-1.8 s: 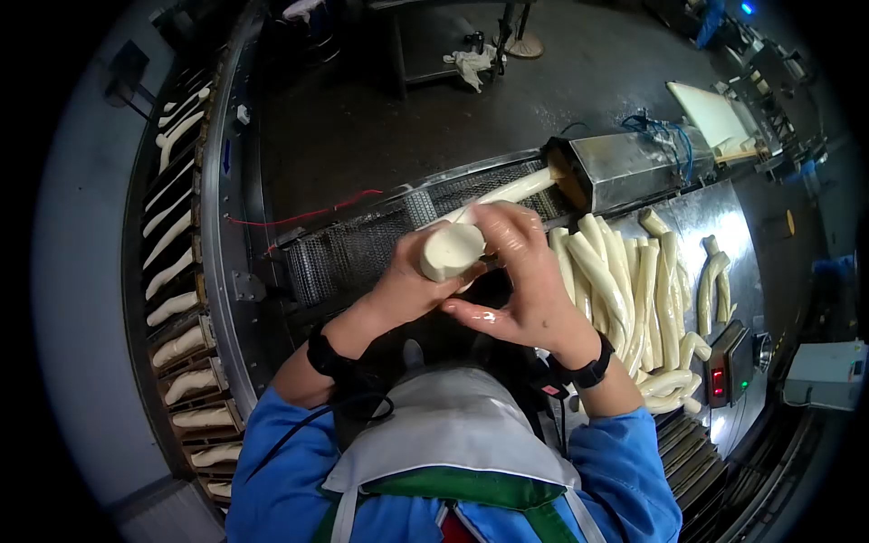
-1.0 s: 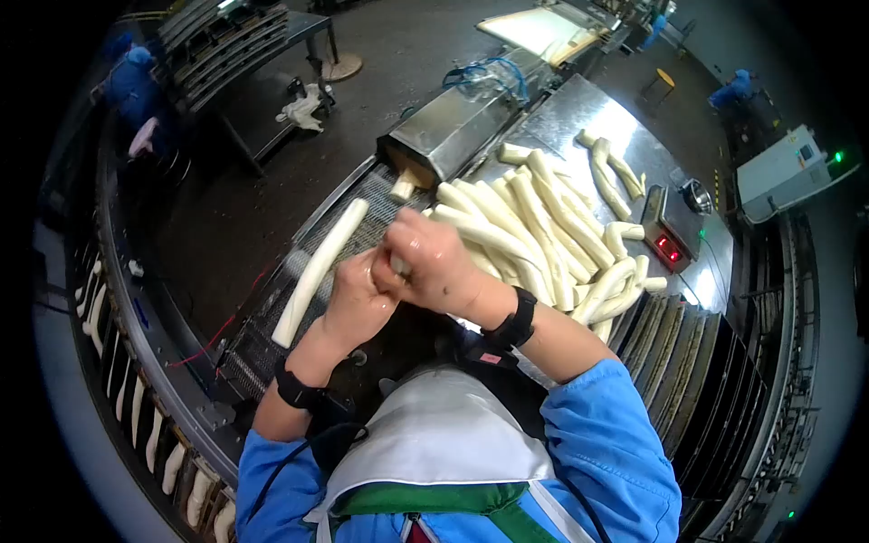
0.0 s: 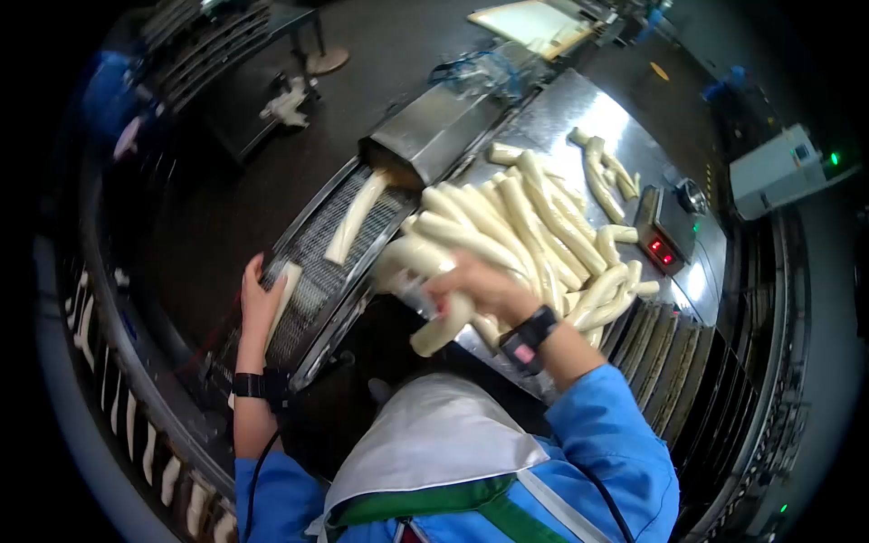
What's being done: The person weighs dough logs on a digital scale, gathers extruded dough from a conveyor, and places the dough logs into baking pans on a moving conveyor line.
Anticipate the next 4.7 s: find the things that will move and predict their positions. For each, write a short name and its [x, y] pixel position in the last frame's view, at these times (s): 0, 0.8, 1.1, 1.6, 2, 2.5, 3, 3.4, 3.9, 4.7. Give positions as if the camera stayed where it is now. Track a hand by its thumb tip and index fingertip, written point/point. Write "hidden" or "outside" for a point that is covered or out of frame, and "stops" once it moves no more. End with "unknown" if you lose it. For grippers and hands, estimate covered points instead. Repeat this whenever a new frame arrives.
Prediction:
pale dough log: [424, 269] [484, 254] stops
pale dough log: [281, 299] [243, 376] [285, 318] [541, 202] [541, 205] [541, 205] [541, 205] [541, 205] [541, 205] hidden
pale dough log: [356, 217] [356, 217] [356, 217] [303, 269] [302, 277] [594, 208] [680, 219] [679, 219] [681, 224] [564, 188]
pale dough log: hidden hidden hidden [350, 197] [350, 197] [370, 206] [350, 211] [336, 230] [367, 195] [503, 241]
left hand: [282, 282]/[257, 259] [250, 408]/[253, 403] [231, 350]/[275, 340] [286, 330]/[269, 302] [295, 322]/[291, 299] [347, 251]/[343, 226] [338, 246]/[328, 220] [332, 238]/[324, 237] [371, 164]/[384, 167] [496, 296]/[493, 263]
right hand: [427, 291]/[417, 275] [364, 360]/[354, 324] [310, 349]/[302, 319] [553, 242]/[568, 226] [376, 294]/[357, 262] [598, 227]/[600, 202] [670, 221]/[684, 228] [647, 197]/[668, 193] [635, 195]/[655, 185] [561, 239]/[566, 211]

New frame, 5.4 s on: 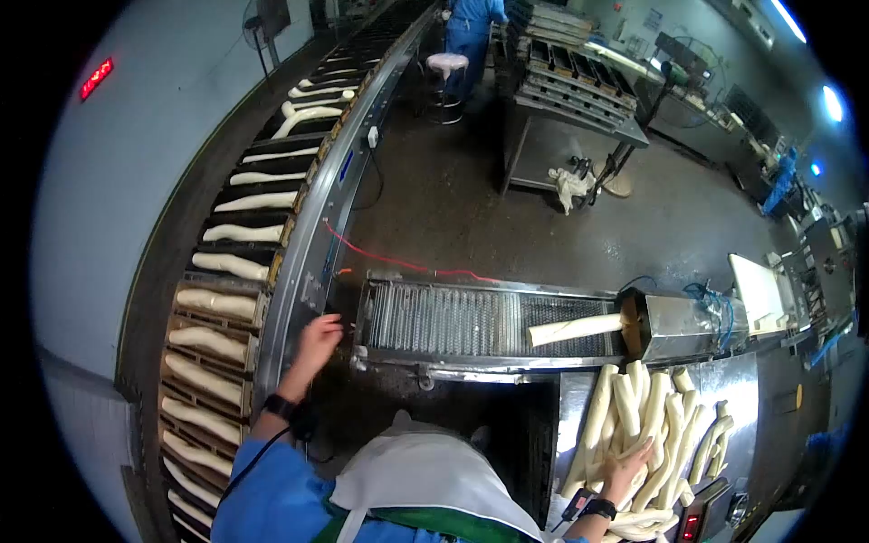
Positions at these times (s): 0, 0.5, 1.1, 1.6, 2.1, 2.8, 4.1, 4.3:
pale dough log: [576, 329] [576, 329] [537, 327] [512, 329] [492, 328] [503, 372] [668, 396] [651, 372]
pale dough log: hidden hidden [610, 341] [610, 341] [610, 341] [610, 341] [462, 317] [456, 316]
left hand: [337, 334]/[336, 318] [271, 318]/[264, 297] [496, 335]/[505, 309] [456, 337]/[461, 325] [422, 332]/[428, 325] [507, 408]/[520, 398] [410, 354]/[422, 320] [384, 352]/[391, 318]
right hand: [613, 460]/[652, 436] [629, 441]/[661, 429] [620, 421]/[665, 406] [622, 412]/[665, 405] [591, 414]/[611, 387] [551, 382]/[523, 376] [637, 428]/[665, 411] [637, 407]/[657, 389]

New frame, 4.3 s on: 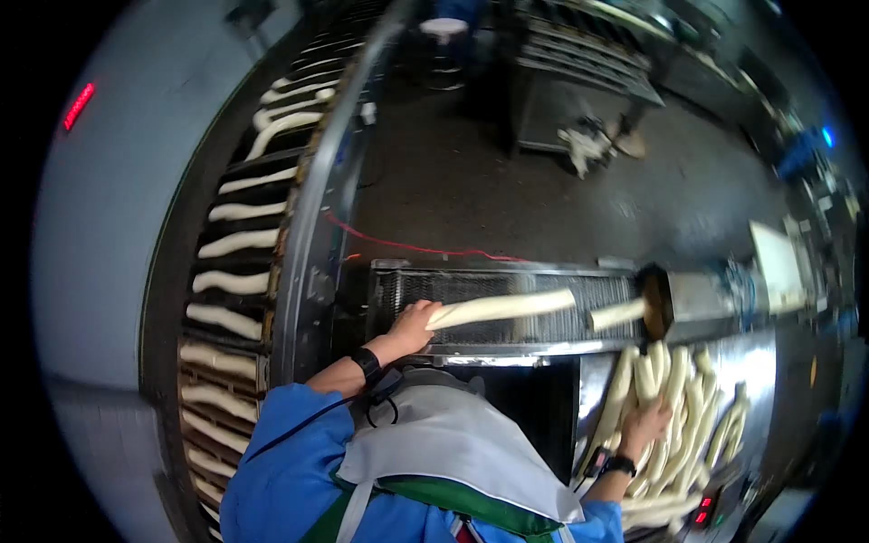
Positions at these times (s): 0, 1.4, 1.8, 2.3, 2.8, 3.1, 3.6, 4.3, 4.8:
pale dough log: [500, 308] [528, 259] [493, 239] [479, 189] [478, 212] [461, 208] [424, 172] [470, 98] [472, 67]
pale dough log: [618, 314] [618, 314] [618, 314] [618, 314] [618, 314] [618, 314] [445, 166] [457, 104] [465, 75]
pale dough log: [281, 125] [281, 138] [288, 151] [257, 163] [268, 191] [257, 190] stops
pale dough log: [355, 109] [355, 109] [355, 109] [355, 109] [355, 109] [274, 163] [274, 150] [288, 120] [288, 120]
left hand: [433, 333]/[441, 305] [289, 144]/[288, 133] [295, 147]/[291, 133] [247, 125]/[248, 135] [266, 162]/[253, 156] [272, 142]/[267, 133] [275, 133]/[263, 131] [275, 117]/[268, 116] [294, 114]/[282, 121]
right hand: [640, 410]/[660, 397] [408, 192]/[420, 191] [386, 164]/[393, 170] [392, 126]/[394, 133] [454, 180]/[452, 173] [440, 181]/[436, 168] [413, 136]/[412, 134] [444, 70]/[438, 70] [449, 43]/[449, 44]

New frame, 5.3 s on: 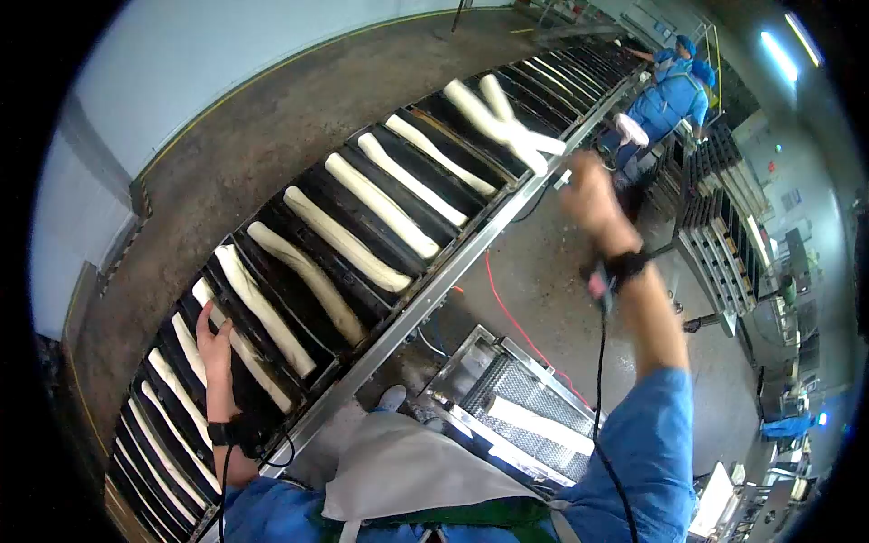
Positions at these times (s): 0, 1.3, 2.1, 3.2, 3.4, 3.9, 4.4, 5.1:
pale dough log: [494, 128] [463, 141] stops
pale dough log: [515, 125] [510, 130] [510, 130] [510, 134] [497, 138] [495, 138] [480, 123] [480, 123]
pale dough log: [540, 425] [534, 103] [504, 123] [504, 123] [504, 123] [504, 123] [506, 129] [514, 110]
pale dough log: [573, 540] [573, 540] [687, 207] [535, 123] stops
pale dough log: hidden hidden hidden [668, 380] [675, 373] [645, 136] [556, 94] [556, 94]
left hand: [227, 323]/[210, 301] [415, 247]/[415, 230] [421, 195]/[421, 189] [539, 156]/[529, 143] [534, 145]/[505, 139] [511, 122]/[484, 126] [508, 95]/[479, 99] [552, 115]/[542, 107]
right hand: [565, 197]/[561, 172] [642, 165]/[638, 155] [666, 235]/[669, 231] [640, 372]/[650, 356] [661, 346]/[665, 343] [702, 132]/[694, 131] [655, 220]/[647, 218] [643, 268]/[638, 266]

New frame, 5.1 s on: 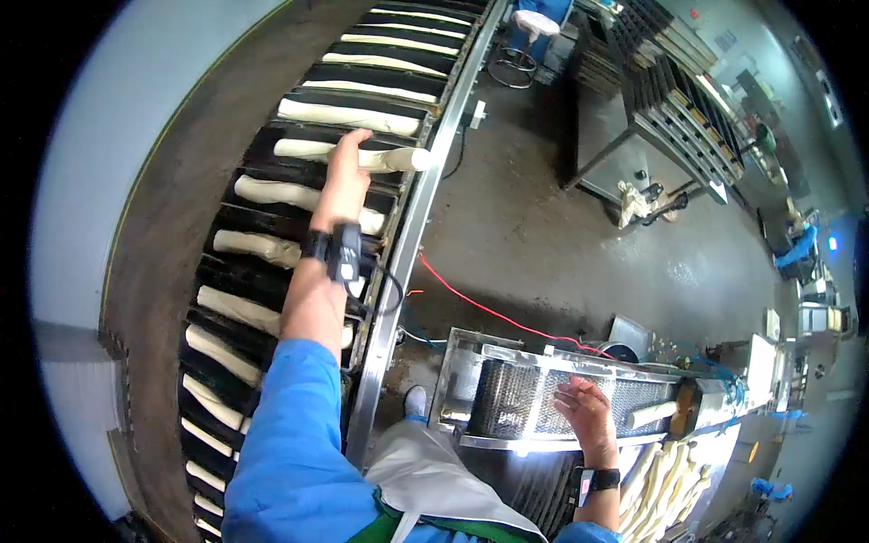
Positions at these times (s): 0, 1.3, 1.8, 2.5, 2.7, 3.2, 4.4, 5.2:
pale dough log: [350, 156] hidden hidden hidden [341, 229] stops
pale dough log: [654, 414] [657, 431] [693, 514] [673, 489] [680, 491] stops
pale dough log: hidden hidden [635, 372] [635, 372] [635, 372] [635, 372] [584, 366] [550, 385]
left hand: [365, 140]/[348, 125] [532, 344]/[535, 318] [579, 418]/[577, 396] [489, 459]/[485, 449] [453, 470]/[447, 457] [476, 467]/[473, 453] [569, 434]/[580, 413] [535, 449]/[547, 428]
right hand: [582, 394]/[576, 382] [589, 426]/[598, 412] [684, 540]/[685, 538] [639, 508]/[656, 511] [650, 483]/[673, 475] [653, 485]/[666, 480] [632, 509]/[656, 502] [618, 524]/[644, 510]

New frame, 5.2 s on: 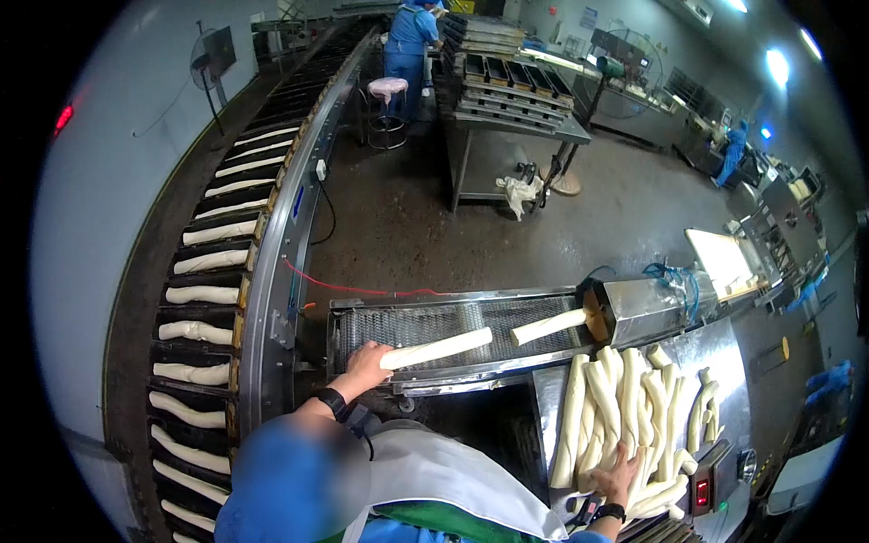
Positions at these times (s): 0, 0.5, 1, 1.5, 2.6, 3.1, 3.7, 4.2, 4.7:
pale dough log: [434, 349] [391, 342] [424, 318] [491, 326] [387, 264] [241, 160] [239, 198] stops
pale dough log: [550, 326] [550, 326] [550, 326] [550, 326] [379, 236] [249, 144] [253, 177] stops
pair of dough logs: hidden hidden hidden [637, 461] [563, 272] [307, 103] [261, 158] stops
pale dough log: hidden hidden [563, 332] [563, 332] [563, 332] [563, 332] [514, 317] [432, 161] [284, 128]
left hand: [390, 373]/[393, 350] [368, 360]/[371, 362] [441, 317]/[441, 316] [459, 357]/[468, 328] [356, 246]/[376, 246] [250, 144]/[261, 150] [248, 230]/[252, 230] [248, 217]/[251, 215] [279, 180]/[276, 180]
right hand: [595, 472]/[621, 443] [613, 463]/[626, 440] [609, 464]/[626, 441] [600, 472]/[626, 443] [562, 224]/[558, 227] [309, 65]/[311, 64] [427, 302]/[424, 281] [400, 112]/[403, 111] [364, 111]/[363, 111]

